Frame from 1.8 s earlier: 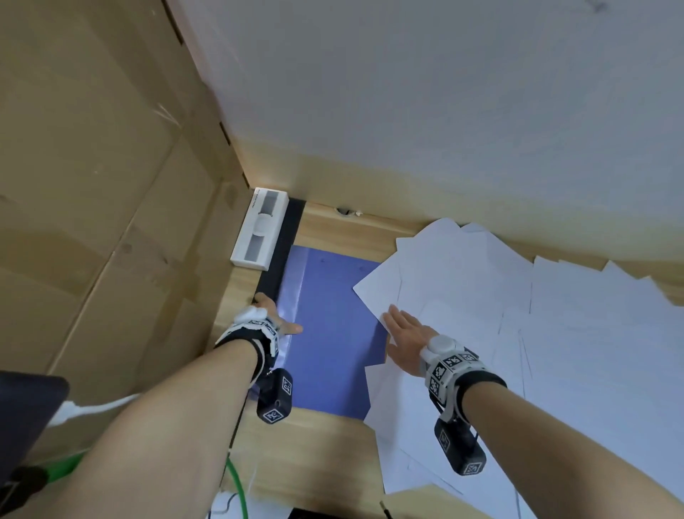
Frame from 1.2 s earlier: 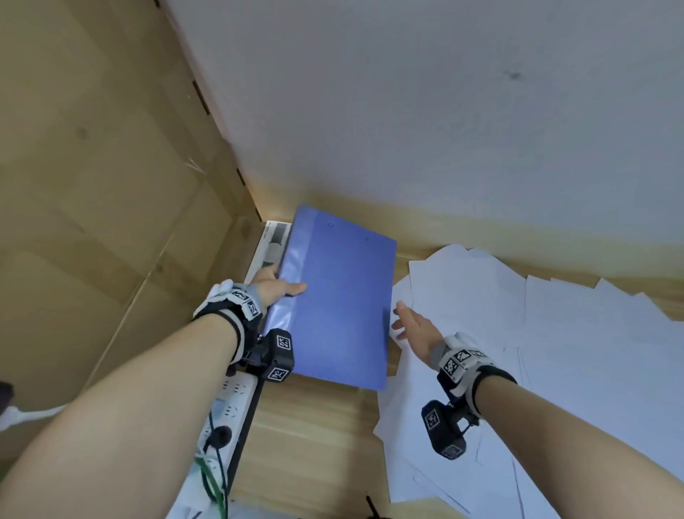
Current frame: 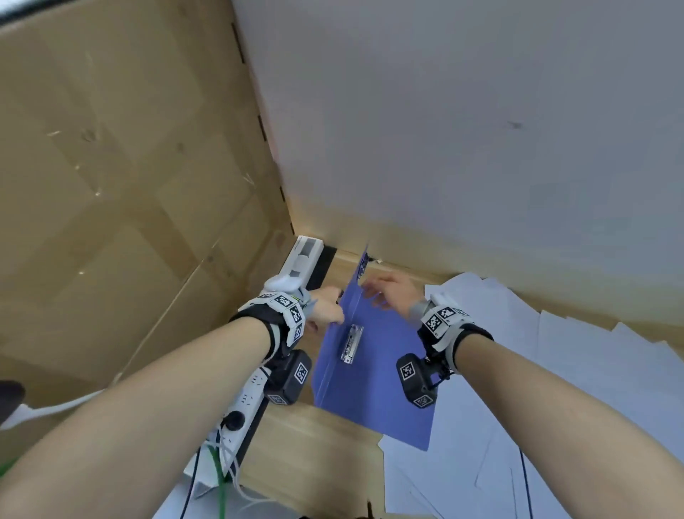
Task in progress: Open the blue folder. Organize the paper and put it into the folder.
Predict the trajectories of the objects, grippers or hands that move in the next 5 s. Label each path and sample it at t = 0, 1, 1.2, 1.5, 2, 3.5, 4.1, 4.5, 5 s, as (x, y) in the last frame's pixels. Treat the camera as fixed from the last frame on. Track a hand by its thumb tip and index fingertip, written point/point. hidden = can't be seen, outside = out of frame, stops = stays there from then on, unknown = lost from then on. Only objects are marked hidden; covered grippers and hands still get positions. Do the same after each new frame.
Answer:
blue folder: (369, 358) (342, 339) (342, 339) (339, 340) (341, 343) (329, 325) (312, 320) (305, 317) (305, 317)
left hand: (341, 320)/(343, 312) (309, 376)/(327, 329) (309, 376)/(327, 329) (309, 377)/(326, 329) (310, 373)/(328, 326) (276, 373)/(290, 358) (310, 366)/(323, 355) (406, 382)/(418, 372) (493, 420)/(484, 406)
right hand: (375, 284)/(366, 291) (339, 350)/(360, 356) (341, 351)/(359, 356) (346, 333)/(350, 353) (427, 366)/(446, 355) (400, 367)/(413, 355) (416, 374)/(432, 358) (516, 436)/(526, 417) (604, 444)/(599, 412)

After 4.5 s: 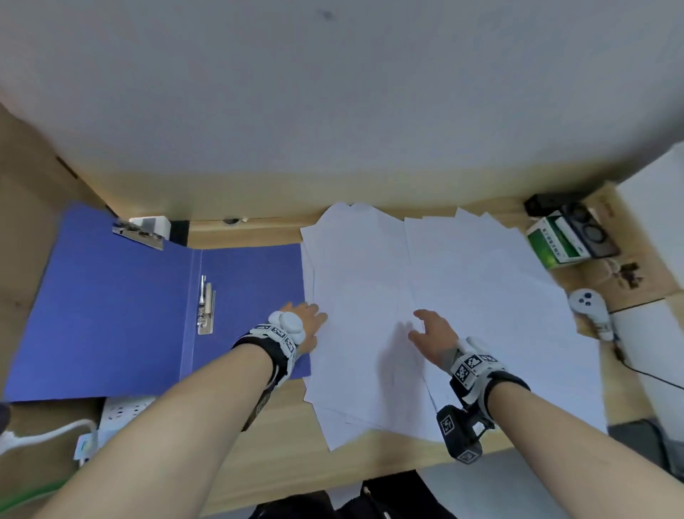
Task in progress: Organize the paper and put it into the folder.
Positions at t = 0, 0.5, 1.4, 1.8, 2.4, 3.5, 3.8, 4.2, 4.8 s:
stack of white paper: hidden (440, 354) (458, 343) (443, 355) (412, 372) (401, 353) (416, 354) (423, 356) (395, 325)
left hand: (312, 331)/(320, 316) (393, 327)/(384, 318) (424, 336)/(406, 326) (392, 341)/(383, 341) (349, 349)/(346, 345) (363, 356)/(356, 361) (360, 351)/(354, 363) (380, 344)/(370, 341) (338, 334)/(317, 328)
right hand: (413, 332)/(416, 312) (470, 306)/(461, 284) (458, 295)/(456, 272) (482, 303)/(473, 287) (452, 318)/(445, 313) (441, 338)/(444, 335) (474, 340)/(476, 340) (482, 347)/(479, 345) (449, 307)/(460, 319)

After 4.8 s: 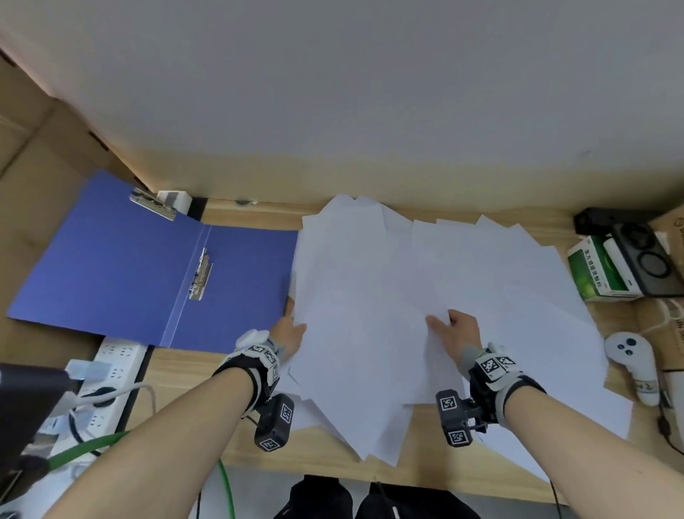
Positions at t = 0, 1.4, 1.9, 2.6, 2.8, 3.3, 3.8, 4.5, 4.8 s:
stack of white paper: (363, 326) (361, 280) (370, 250) (373, 264) (372, 270) (313, 275) (242, 292) stops
left hand: (302, 323)/(288, 314) (326, 311)/(311, 292) (335, 259)/(333, 241) (342, 277)/(338, 261) (342, 290)/(338, 273) (273, 301)/(275, 297) (195, 321)/(196, 323) (183, 318)/(187, 313) (198, 302)/(205, 292)
right hand: (429, 318)/(440, 333) (388, 313)/(401, 301) (401, 265)/(411, 263) (397, 276)/(404, 262) (394, 281)/(399, 270) (332, 278)/(340, 279) (262, 293)/(265, 290) (262, 288)/(270, 287) (297, 294)/(302, 282)

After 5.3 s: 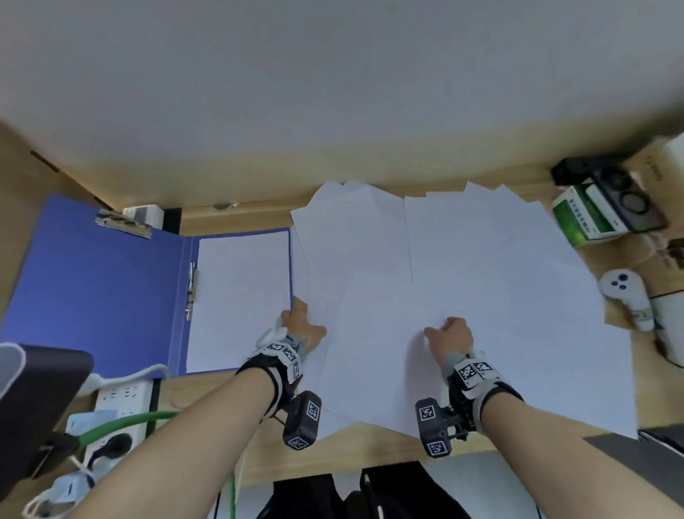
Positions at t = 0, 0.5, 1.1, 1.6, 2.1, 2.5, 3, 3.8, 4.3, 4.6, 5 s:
stack of white paper: (369, 348) (377, 366) (402, 361) (395, 365) (375, 363) (378, 363) (375, 336) (373, 264) (379, 267) (376, 275) (343, 268)
left hand: (318, 331)/(304, 313) (340, 346)/(325, 339) (341, 357)/(331, 354) (333, 346)/(320, 358) (306, 343)/(302, 357) (321, 341)/(325, 347) (343, 338)/(337, 319) (337, 278)/(331, 261) (347, 284)/(344, 271) (345, 302)/(340, 282) (310, 298)/(305, 287)
right hand: (429, 330)/(446, 322) (406, 342)/(412, 342) (475, 339)/(476, 331) (451, 342)/(454, 351) (435, 341)/(443, 348) (421, 345)/(427, 353) (401, 323)/(406, 313) (401, 272)/(406, 256) (403, 279)/(407, 260) (398, 290)/(403, 275) (365, 282)/(370, 275)

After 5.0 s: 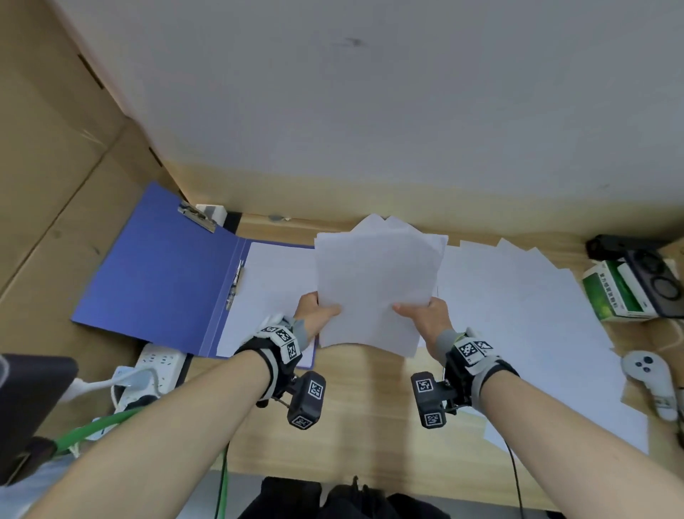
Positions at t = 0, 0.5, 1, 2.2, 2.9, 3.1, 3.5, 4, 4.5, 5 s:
stack of white paper: (374, 291) (300, 304) (282, 304) (271, 294) stops
stack of white paper: (383, 225) (383, 225) (383, 225) (412, 257) (456, 310) (436, 320) (427, 316) (448, 260) (439, 251) (432, 283)
left hand: (341, 310)/(338, 300) (252, 321)/(253, 320) (225, 321)/(228, 314) (356, 316)/(353, 309) (367, 348)/(362, 348) (370, 364)/(365, 364) (352, 338)/(348, 332) (379, 271)/(378, 254) (380, 270)/(381, 260) (367, 263)/(370, 258)
right hand: (393, 307)/(399, 301) (320, 306)/(324, 304) (305, 306)/(303, 303) (414, 311)/(418, 318) (448, 340)/(449, 346) (435, 355)/(436, 359) (437, 337)/(440, 338) (445, 283)/(451, 270) (442, 272)/(454, 261) (438, 270)/(440, 270)

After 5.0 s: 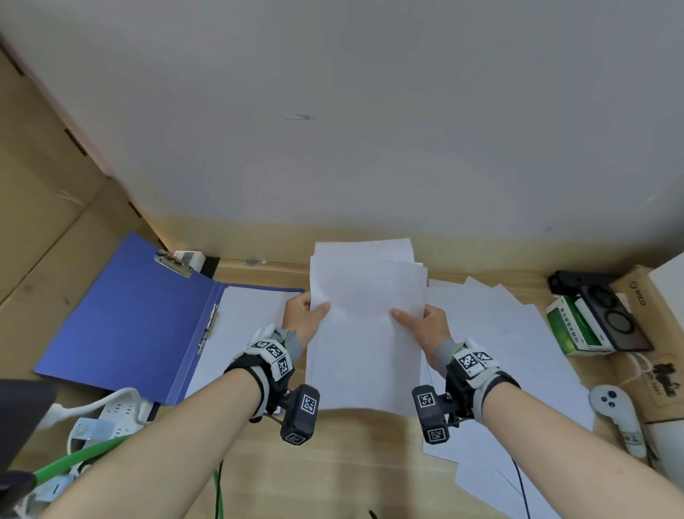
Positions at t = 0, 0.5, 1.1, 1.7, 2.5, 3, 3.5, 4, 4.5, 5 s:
stack of white paper: (366, 326) (361, 375) (362, 407) (353, 372) (359, 309) (353, 325) (272, 342) (242, 341) stops
left hand: (327, 305)/(329, 300) (318, 359)/(315, 350) (312, 376)/(307, 377) (314, 351)/(312, 354) (327, 316)/(328, 300) (319, 344)/(317, 332) (229, 372)/(221, 372) (187, 382)/(183, 382) (216, 356)/(217, 347) (341, 347)/(347, 349)
right hand: (394, 311)/(397, 310) (395, 362)/(397, 363) (400, 376)/(406, 376) (387, 356)/(394, 356) (378, 308)/(382, 304) (364, 332)/(373, 329) (283, 350)/(294, 347) (259, 348)/(269, 346) (297, 348)/(307, 344) (442, 372)/(441, 366)

